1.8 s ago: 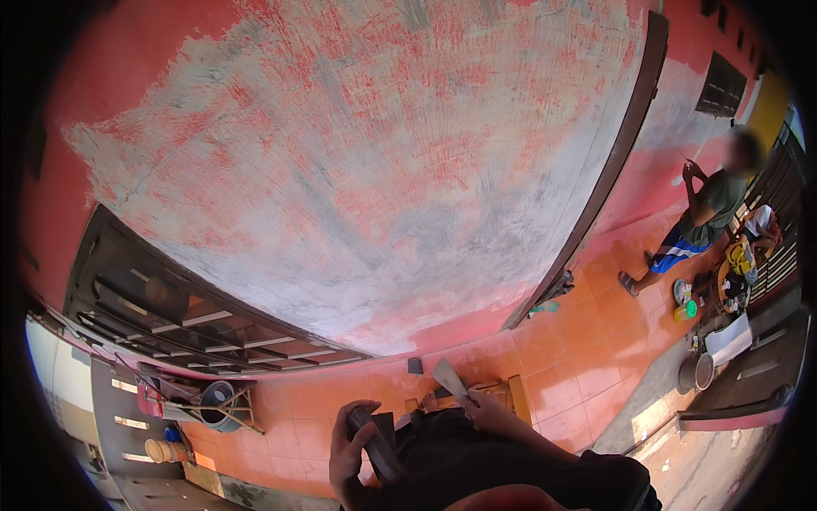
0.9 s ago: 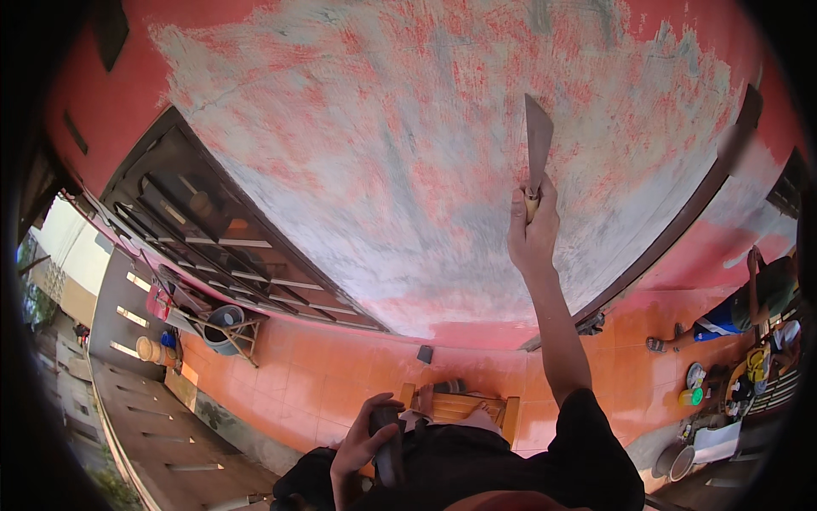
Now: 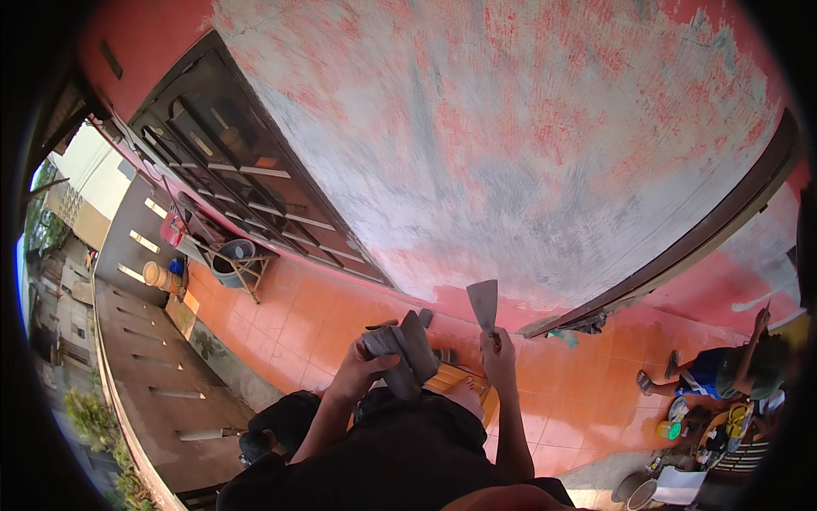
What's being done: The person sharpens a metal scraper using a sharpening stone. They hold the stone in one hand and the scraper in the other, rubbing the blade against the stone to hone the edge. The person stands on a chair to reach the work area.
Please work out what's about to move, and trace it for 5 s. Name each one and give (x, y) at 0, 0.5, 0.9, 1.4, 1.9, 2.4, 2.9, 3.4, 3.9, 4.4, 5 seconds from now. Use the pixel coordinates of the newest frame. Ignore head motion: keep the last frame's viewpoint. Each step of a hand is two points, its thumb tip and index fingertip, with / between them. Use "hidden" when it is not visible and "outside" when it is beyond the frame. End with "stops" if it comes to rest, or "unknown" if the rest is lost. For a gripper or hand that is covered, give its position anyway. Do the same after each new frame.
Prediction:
metal scraper with wooden handle: (485, 312) (526, 177) (468, 358) (372, 355) (358, 356) (351, 370) (364, 371) (370, 360) (398, 359) (382, 391) (395, 391)
folded gray sandpaper sheets: (402, 353) (387, 350) (362, 337) (329, 335) (301, 347) (305, 359) (316, 380) (324, 377) (342, 379) (340, 371) (347, 389)
left hand: (394, 359)/(394, 321) (378, 356)/(384, 330) (348, 335)/(351, 319) (331, 330)/(337, 316) (314, 349)/(314, 338) (319, 358)/(321, 349) (331, 378)/(327, 362) (339, 376)/(334, 359) (355, 380)/(354, 363) (354, 368)/(354, 361) (364, 385)/(364, 380)
right hand: (484, 335)/(483, 334) (513, 203)/(499, 213) (463, 376)/(465, 360) (355, 376)/(377, 334) (344, 377)/(361, 327) (341, 386)/(344, 343) (356, 388)/(355, 348) (359, 377)/(360, 338) (389, 377)/(390, 337) (385, 383)/(387, 403) (389, 377)/(389, 361)

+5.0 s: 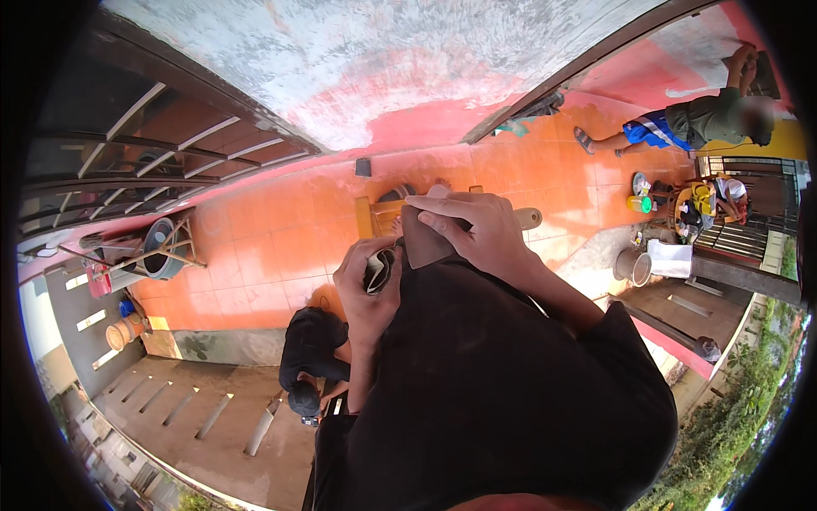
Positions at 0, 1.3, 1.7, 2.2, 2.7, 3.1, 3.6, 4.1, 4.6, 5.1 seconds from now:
metal scraper with wooden handle: (444, 230) (443, 229) (449, 210) (433, 252) (440, 226) (440, 213) (442, 213) (486, 178) (471, 167) (460, 159)
folded gray sandpaper sheets: (380, 268) (414, 297) (357, 283) (367, 284) (381, 276) (386, 270) (389, 274) (349, 236) (410, 328) (401, 257)
left hand: (395, 250)/(394, 243) (436, 275)/(436, 269) (365, 268)/(355, 262) (381, 272)/(371, 262) (394, 262)/(384, 248) (394, 256)/(382, 243) (390, 260)/(388, 246) (354, 238)/(347, 240) (401, 311)/(402, 316) (401, 248)/(386, 258)
right hand: (427, 218)/(414, 199) (428, 213)/(415, 193) (418, 237)/(407, 176) (406, 284)/(387, 225) (410, 244)/(403, 185) (410, 232)/(400, 175) (414, 236)/(405, 179) (483, 174)/(492, 177) (520, 228)/(534, 226) (457, 156)/(466, 160)

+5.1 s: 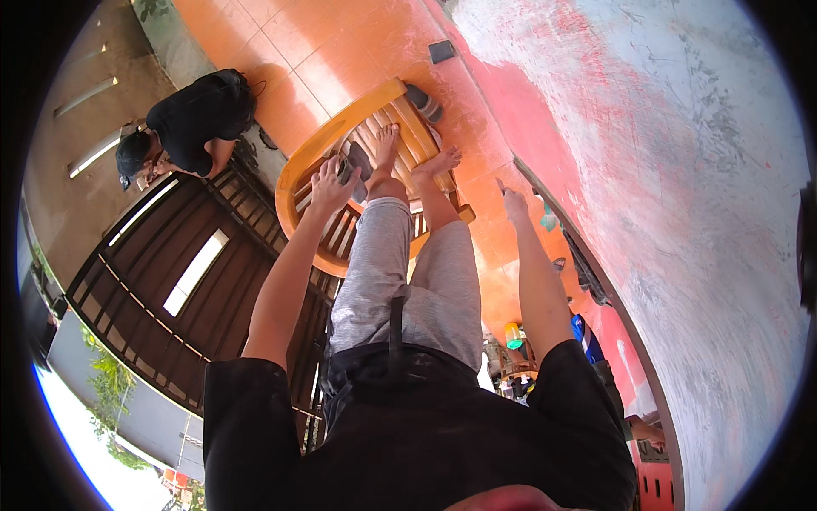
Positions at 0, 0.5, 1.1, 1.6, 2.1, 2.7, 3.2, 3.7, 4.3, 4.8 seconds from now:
metal scraper with wooden handle: (502, 188) (434, 130) (468, 99) (421, 28) (482, 75) (464, 56) (453, 65) (447, 77) (400, 83) (419, 96)
torn dark sandpaper piece: (442, 51) (442, 51) (442, 51) (442, 51) (442, 51) (442, 51) (437, 61) (416, 95) (376, 102) (382, 106)
left hand: (360, 176)/(340, 158) (344, 178)/(321, 146) (339, 170)/(305, 167) (327, 168)/(298, 169) (333, 118)/(332, 132) (331, 117)/(336, 135) (337, 112)/(341, 125) (348, 103)/(338, 97) (376, 109)/(369, 90) (380, 112)/(373, 91)
right hand: (505, 186)/(503, 194) (440, 122)/(440, 128) (461, 92)/(471, 102) (416, 35)/(424, 30) (462, 62)/(466, 69) (455, 59)/(454, 58) (446, 67)/(444, 66) (434, 82)/(431, 87) (387, 89)/(387, 89) (406, 100)/(413, 100)

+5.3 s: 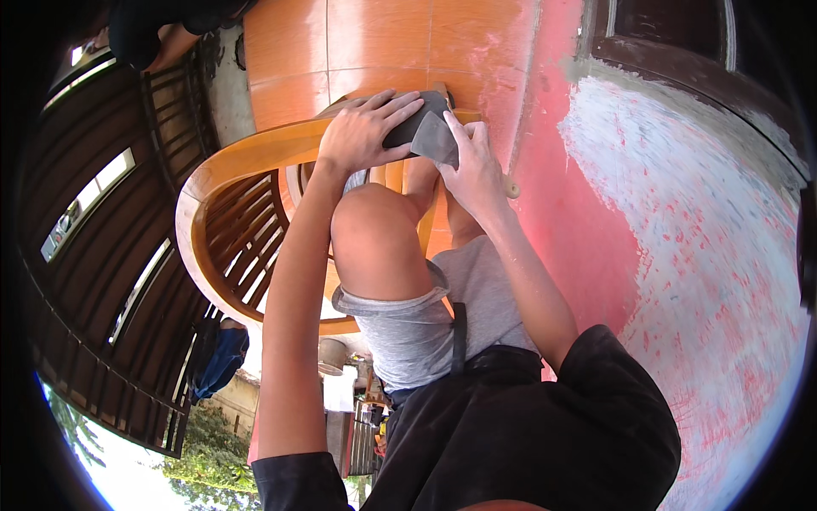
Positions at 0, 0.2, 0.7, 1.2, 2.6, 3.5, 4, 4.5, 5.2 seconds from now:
metal scraper with wooden handle: (444, 146) (458, 143) (453, 136) (440, 136) (534, 207) (636, 449) (677, 375) (668, 382) (592, 339)
torn dark sandpaper piece: (415, 121) (412, 124) (413, 121) (414, 126) (404, 115) (543, 481) (625, 366) (543, 413) (478, 411)
left hand: (408, 145)/(419, 98) (411, 145)/(417, 98) (414, 144)/(421, 94) (409, 148)/(415, 97) (399, 124)/(389, 85) outside (551, 429)/(562, 468) (511, 419)/(504, 474) (479, 393)/(486, 443)
right hand: (444, 161)/(449, 117) (461, 157)/(473, 112) (447, 134)/(458, 123) (422, 140)/(440, 112) (529, 173)/(523, 169) (583, 483)/(620, 414) (651, 394)/(694, 334) (614, 405)/(653, 335) (571, 347)/(593, 277)

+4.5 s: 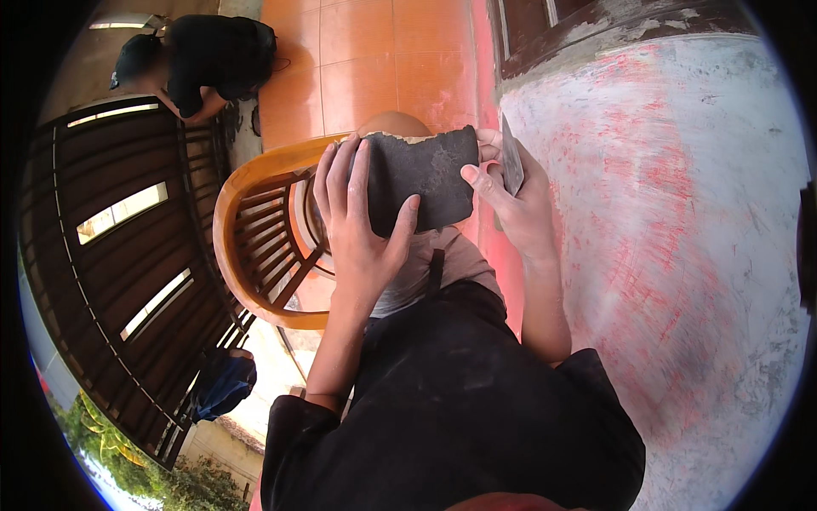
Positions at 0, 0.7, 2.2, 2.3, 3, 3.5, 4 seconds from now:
metal scraper with wooden handle: (512, 164) (488, 204) (439, 190) (441, 171) (437, 147) (441, 164) (426, 199)
torn dark sandpaper piece: (416, 180) (374, 167) (377, 190) (382, 189) (380, 181) (384, 172) (368, 174)
left hand: (407, 201)/(368, 143) (383, 180)/(361, 135) (383, 174)/(380, 149) (384, 172)/(380, 148) (379, 163)/(376, 141) (385, 154)/(381, 131) (371, 162)/(367, 140)
right hand: (460, 168)/(467, 134) (458, 192)/(479, 173) (419, 240)/(401, 163) (417, 219)/(402, 147) (407, 183)/(403, 118) (411, 199)/(410, 131) (399, 245)/(385, 174)

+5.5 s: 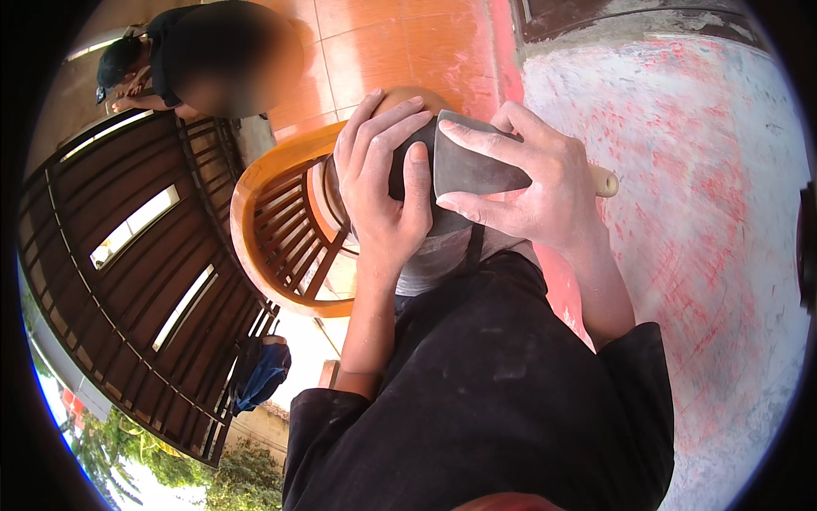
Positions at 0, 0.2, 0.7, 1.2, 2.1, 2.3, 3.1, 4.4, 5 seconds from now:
metal scraper with wooden handle: (492, 166) (498, 182) (500, 177) (500, 162) (500, 158) (500, 167) (508, 155) (511, 115) (507, 84)
torn dark sandpaper piece: (425, 175) (428, 174) (429, 172) (429, 167) (428, 158) (429, 158) (427, 155) (444, 153) (443, 155)
right hand: (455, 203)/(447, 125) (460, 212)/(454, 138) (461, 212)/(454, 137) (465, 203)/(454, 120) (470, 202)/(451, 117) (469, 201)/(454, 118) (469, 193)/(461, 111) (475, 148)/(471, 73) (460, 111)/(476, 45)

